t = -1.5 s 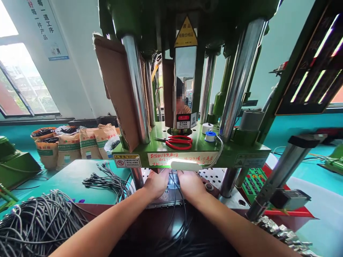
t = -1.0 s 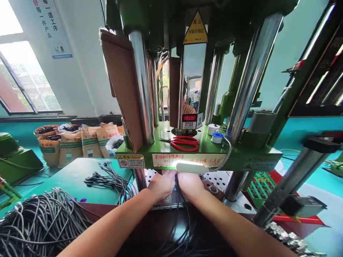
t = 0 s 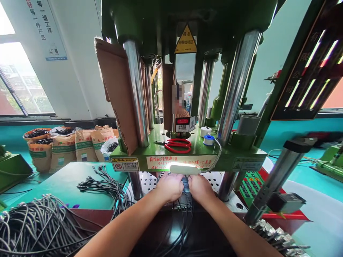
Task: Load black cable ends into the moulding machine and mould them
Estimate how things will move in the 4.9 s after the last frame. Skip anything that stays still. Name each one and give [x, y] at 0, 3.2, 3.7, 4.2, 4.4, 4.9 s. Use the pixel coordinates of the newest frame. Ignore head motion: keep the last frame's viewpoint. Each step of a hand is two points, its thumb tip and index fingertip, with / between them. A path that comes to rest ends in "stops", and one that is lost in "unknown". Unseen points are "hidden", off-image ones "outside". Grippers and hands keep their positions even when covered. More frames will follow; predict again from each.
bunch of black cables with plugs: [185, 213] [181, 218] stops

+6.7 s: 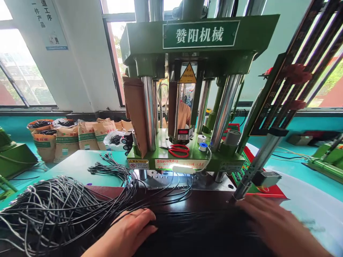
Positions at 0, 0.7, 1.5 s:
left hand: [154, 228]/[155, 225] [157, 223]/[154, 225] [157, 221]/[154, 224]
right hand: [252, 217]/[233, 205] [188, 221]/[185, 223] [188, 213]/[189, 219]

